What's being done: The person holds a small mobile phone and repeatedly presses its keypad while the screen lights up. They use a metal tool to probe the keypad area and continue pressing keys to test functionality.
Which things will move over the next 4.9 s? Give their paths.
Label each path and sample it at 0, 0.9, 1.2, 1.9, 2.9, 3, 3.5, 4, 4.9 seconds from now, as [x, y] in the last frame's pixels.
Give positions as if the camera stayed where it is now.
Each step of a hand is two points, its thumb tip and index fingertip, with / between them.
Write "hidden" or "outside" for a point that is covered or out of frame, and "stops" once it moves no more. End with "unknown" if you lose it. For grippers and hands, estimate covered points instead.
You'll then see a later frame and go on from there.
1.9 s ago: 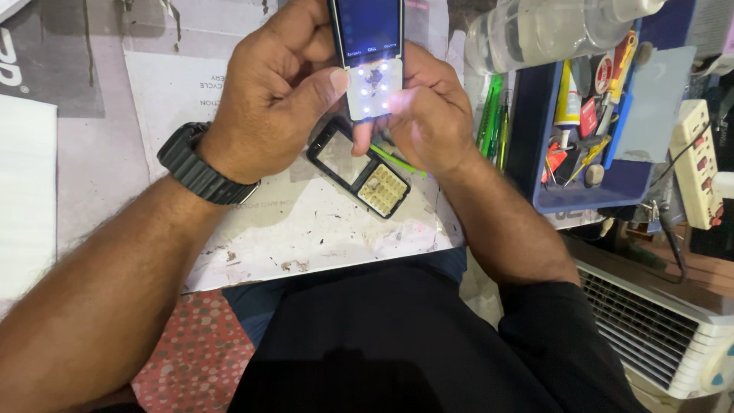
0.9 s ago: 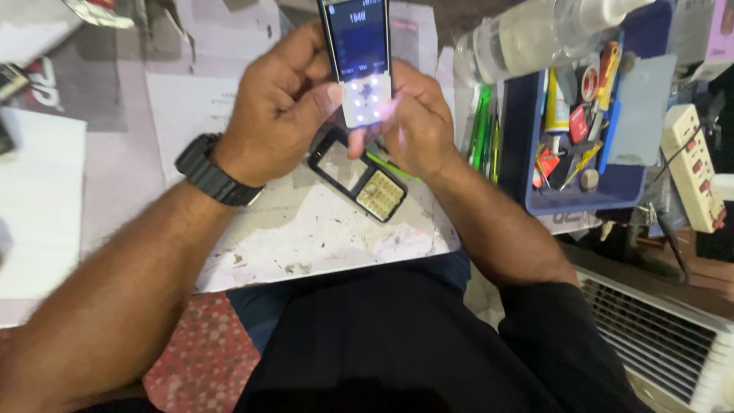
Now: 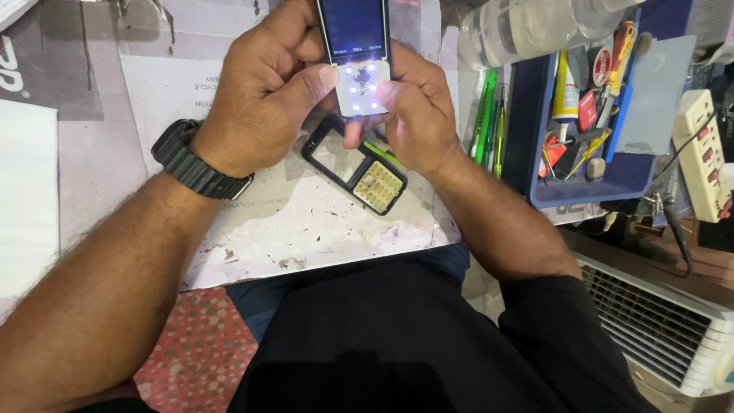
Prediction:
left hand: [332, 68]/[348, 25] [340, 76]/[353, 32] [333, 75]/[354, 11] [332, 76]/[353, 11] [337, 75]/[349, 33] [336, 74]/[350, 31] [336, 77]/[353, 20] [337, 76]/[349, 27] [337, 75]/[354, 9]
right hand: [387, 88]/[344, 62] [394, 90]/[352, 73] [391, 81]/[352, 67] [389, 83]/[352, 70] [389, 101]/[344, 72] [387, 103]/[340, 73] [385, 96]/[333, 66] [390, 102]/[349, 80] [392, 88]/[353, 69]

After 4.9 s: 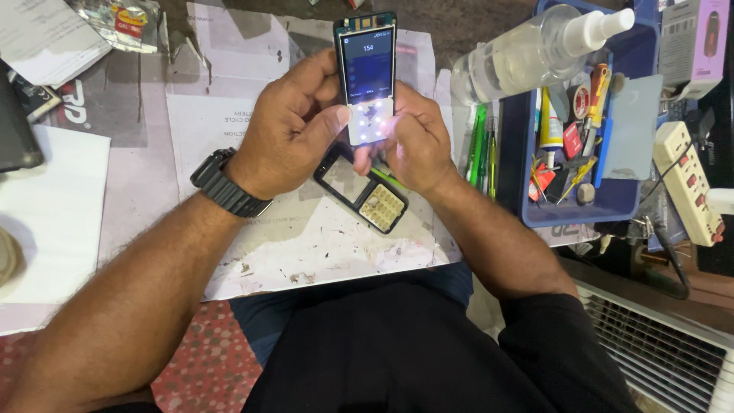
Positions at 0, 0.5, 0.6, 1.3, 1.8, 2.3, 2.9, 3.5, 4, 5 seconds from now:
small phone with exposed backlit keypad: [368, 80] [368, 80] [367, 80] [353, 90] [354, 94] [355, 84] [356, 88] [356, 88] [356, 91] [362, 90]
left hand: [342, 110]/[356, 59] [342, 109]/[357, 59] [345, 110]/[356, 59] [349, 107]/[349, 91] [351, 110]/[349, 95] [349, 108]/[357, 60] [355, 110]/[361, 66] [349, 111]/[360, 66] [352, 113]/[358, 77] [359, 112]/[352, 87]
right hand: [390, 121]/[356, 105] [390, 120]/[356, 103] [390, 116]/[356, 104] [379, 130]/[347, 114] [380, 133]/[347, 119] [385, 121]/[353, 113] [385, 125]/[350, 115] [383, 126]/[350, 114] [377, 125]/[351, 118] [362, 134]/[351, 103]

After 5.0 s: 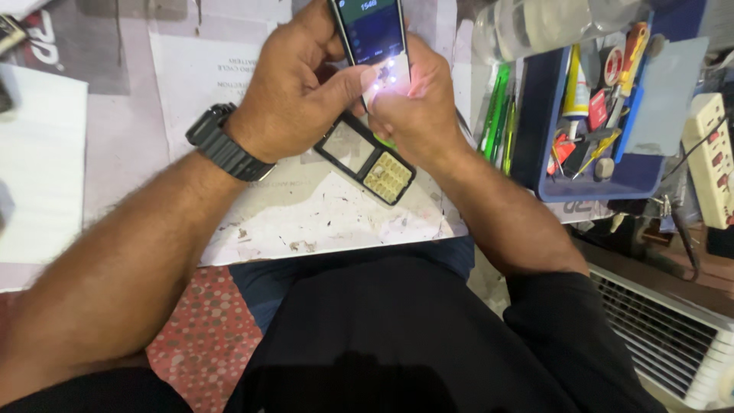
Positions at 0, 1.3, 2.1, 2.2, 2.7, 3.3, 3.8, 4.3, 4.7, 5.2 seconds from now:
small phone with exposed backlit keypad: [375, 40] [367, 27] [363, 27] [363, 28] [366, 31] [372, 32] [366, 27] stops
left hand: [371, 65]/[364, 35] [357, 48]/[359, 51] [357, 51]/[363, 6] [360, 54]/outside [359, 52]/[362, 32] [371, 56]/[362, 46] [369, 57]/outside [362, 55]/[358, 48] [358, 57]/[360, 30] [365, 56]/outside
right hand: [372, 92]/[361, 56] [395, 96]/[355, 49] [399, 86]/[356, 58] [397, 82]/[357, 59] [381, 99]/[357, 56] [380, 100]/[360, 43] [373, 94]/[356, 31] [386, 96]/[360, 46] [381, 91]/[358, 53] [388, 94]/[361, 45]

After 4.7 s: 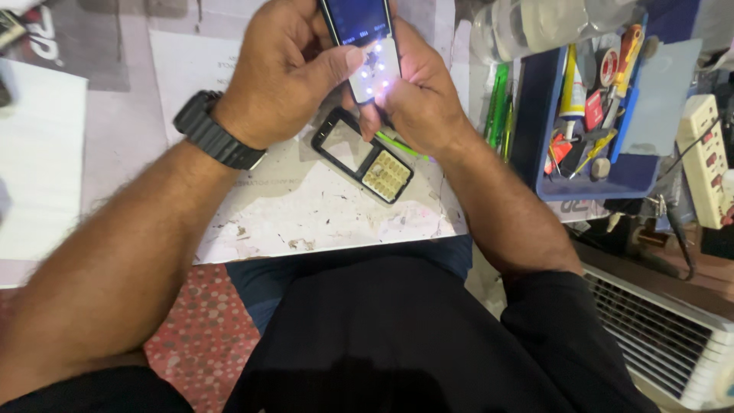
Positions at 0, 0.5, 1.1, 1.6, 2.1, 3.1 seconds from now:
left hand: [356, 50]/[358, 23] [364, 49]/outside [355, 34]/[353, 45] [361, 41]/[358, 50] [364, 40]/outside [354, 36]/[346, 51]
right hand: [380, 86]/[356, 46] [386, 88]/[359, 38] [388, 99]/[358, 38] [387, 89]/[365, 48] [383, 74]/[360, 45] [404, 93]/[357, 47]

